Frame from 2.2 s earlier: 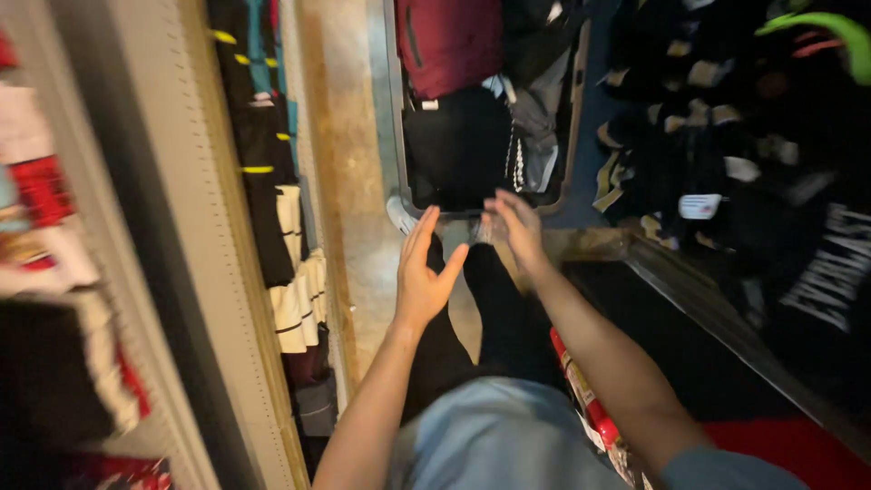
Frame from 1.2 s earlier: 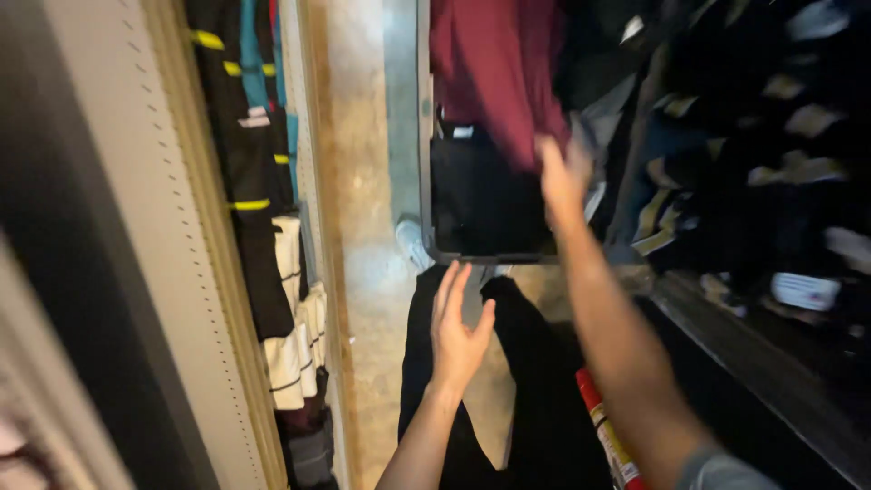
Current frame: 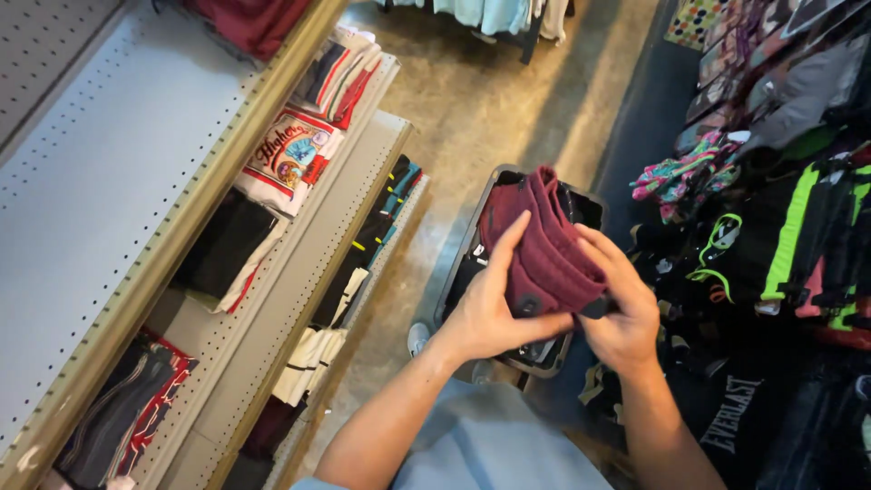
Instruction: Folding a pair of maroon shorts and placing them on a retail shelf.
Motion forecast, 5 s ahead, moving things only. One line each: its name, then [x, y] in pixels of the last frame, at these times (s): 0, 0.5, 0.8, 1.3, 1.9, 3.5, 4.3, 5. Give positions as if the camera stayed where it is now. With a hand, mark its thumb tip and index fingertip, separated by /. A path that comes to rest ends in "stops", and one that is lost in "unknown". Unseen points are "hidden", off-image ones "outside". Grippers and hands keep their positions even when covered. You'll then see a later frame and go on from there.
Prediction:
maroon drawstring sweatpants: [551, 252] [542, 295] [542, 319] [509, 255] [528, 249] [50, 488] outside outside
left hand: [572, 342]/[534, 210] [409, 265]/[417, 254] [330, 305]/[319, 279] [310, 218]/[319, 201] [394, 296]/[508, 287] outside outside [64, 360]/[14, 318]
right hand: [545, 292]/[574, 240] [656, 265]/[673, 231] [804, 241]/[778, 230] [733, 166]/[713, 166] [464, 358]/[536, 251] [391, 212]/[389, 210] [153, 283]/[142, 227] [130, 207]/[125, 195]

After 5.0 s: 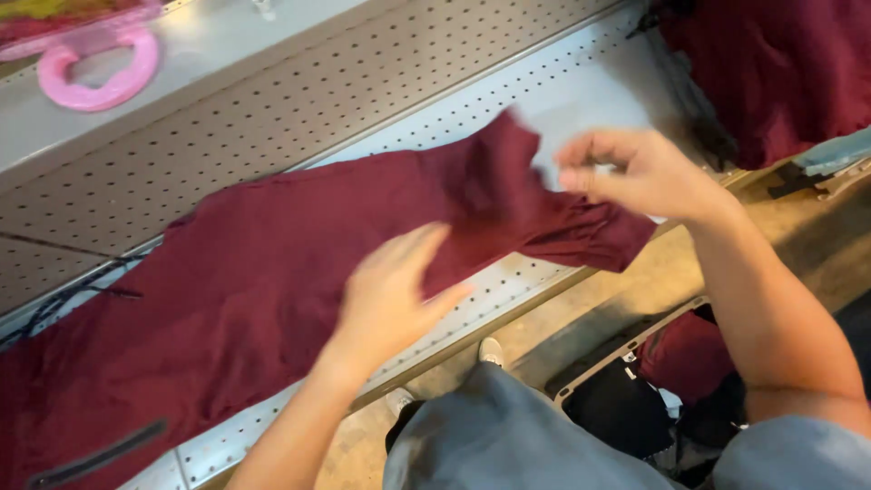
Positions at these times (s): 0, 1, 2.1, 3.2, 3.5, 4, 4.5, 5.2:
maroon drawstring sweatpants: [293, 279] [321, 261] [323, 285] [326, 302] [320, 312] [331, 313] [347, 284] [332, 301]
left hand: [465, 291]/[442, 229] [325, 199]/[310, 186] [300, 402]/[272, 356] [221, 276]/[225, 263] [247, 319]/[235, 288] [242, 325]/[233, 307] [215, 281]/[206, 279] [193, 281]/[204, 296]
right hand: [571, 186]/[560, 170] [611, 155]/[605, 124] [631, 126]/[638, 101] [264, 256]/[253, 248] [282, 288]/[279, 283] [291, 292]/[303, 289] [301, 212]/[288, 188] [264, 224]/[278, 226]

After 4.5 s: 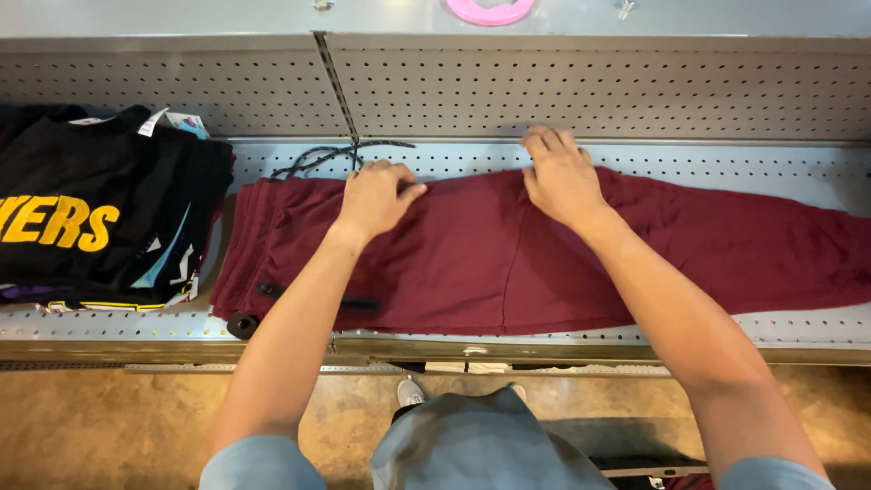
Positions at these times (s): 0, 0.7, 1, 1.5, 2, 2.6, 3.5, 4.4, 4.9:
maroon drawstring sweatpants: [520, 252] [521, 256] [520, 256] [517, 248] [521, 239] [535, 258] [560, 255] [466, 248] [489, 252]
left hand: [421, 190]/[409, 184] [425, 179]/[412, 196] [424, 177]/[408, 186] [404, 179]/[378, 177] [296, 216]/[254, 187] [286, 221]/[259, 184] [499, 311]/[493, 258] [436, 287]/[428, 242] [544, 334]/[520, 265]
right hand: [522, 172]/[524, 147] [519, 164]/[522, 172] [488, 197]/[500, 193] [495, 178]/[514, 161] [426, 262]/[411, 207] [700, 225]/[691, 221] [837, 213]/[828, 196] [517, 276]/[532, 256] [703, 238]/[700, 228]

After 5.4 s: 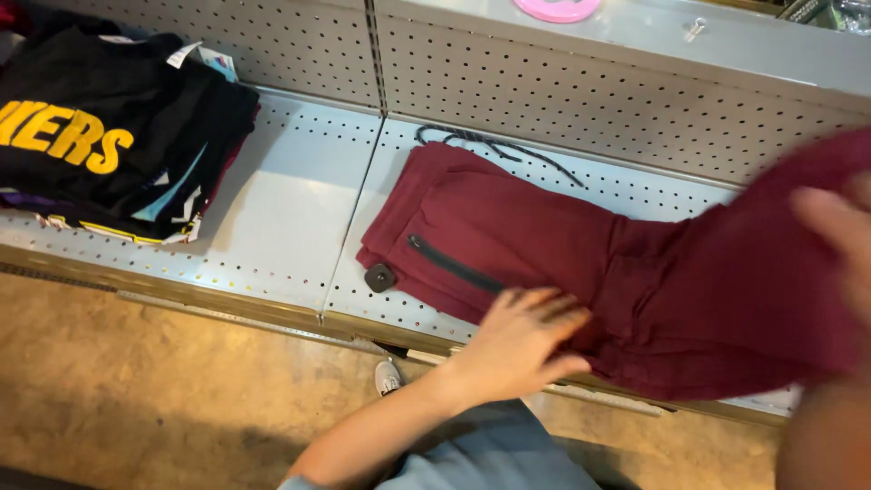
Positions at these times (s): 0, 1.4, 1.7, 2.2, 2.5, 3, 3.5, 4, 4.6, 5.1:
maroon drawstring sweatpants: [599, 272] [573, 164] [541, 238] [565, 262] [558, 264] [574, 258] [563, 261] [569, 255] stops
left hand: [591, 369]/[587, 312] [459, 236]/[452, 165] [482, 238]/[466, 202] [502, 288]/[487, 284] [461, 248]/[458, 199] [420, 182]/[410, 189] [492, 223]/[520, 180] [479, 196]/[476, 197] [500, 165]/[500, 166] [481, 193]/[507, 179]
right hand: [773, 196]/[790, 199] [704, 136]/[707, 102] [634, 211]/[668, 209] [585, 199]/[622, 159] [532, 202]/[513, 175] [604, 168]/[600, 171] [573, 159]/[577, 139] [604, 186]/[602, 168] [514, 227]/[505, 216] [490, 202]/[478, 188]

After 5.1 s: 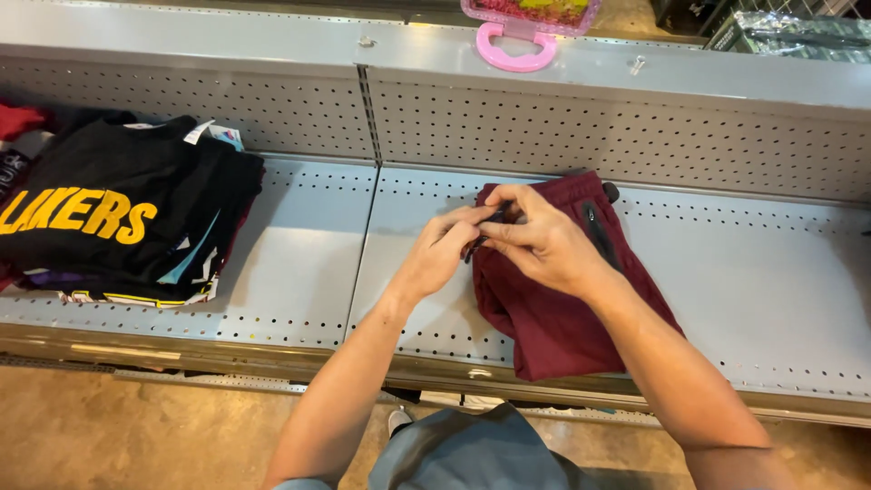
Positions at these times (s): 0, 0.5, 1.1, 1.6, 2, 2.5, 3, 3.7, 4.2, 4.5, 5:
left hand: [476, 232]/[497, 216] [475, 225]/[482, 215] [475, 218]/[478, 216] [384, 237]/[377, 236] [466, 233]/[465, 216] [454, 208]/[452, 213] [479, 202]/[475, 189] [484, 223]/[475, 192] [479, 210]/[471, 208] [477, 209]/[480, 209] [481, 225]/[470, 220]
right hand: [485, 240]/[472, 229] [504, 213]/[501, 204] [492, 213]/[487, 225] [538, 199]/[541, 198] [518, 214]/[514, 204] [534, 189]/[533, 197] [500, 196]/[499, 182] [494, 208]/[490, 204] [494, 217]/[488, 205] [500, 209]/[487, 205] [489, 216]/[488, 198]

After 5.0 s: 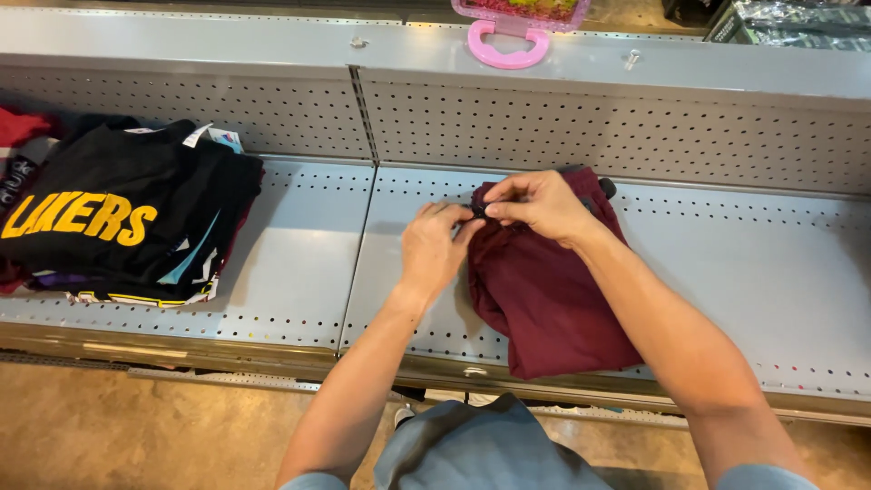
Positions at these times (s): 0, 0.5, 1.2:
maroon drawstring sweatpants: [555, 276] [555, 274] [591, 263]
left hand: [482, 223]/[471, 219] [463, 243]/[453, 246] [568, 228]/[518, 218]
right hand: [491, 215]/[490, 196] [502, 193]/[503, 188] [622, 254]/[634, 231]

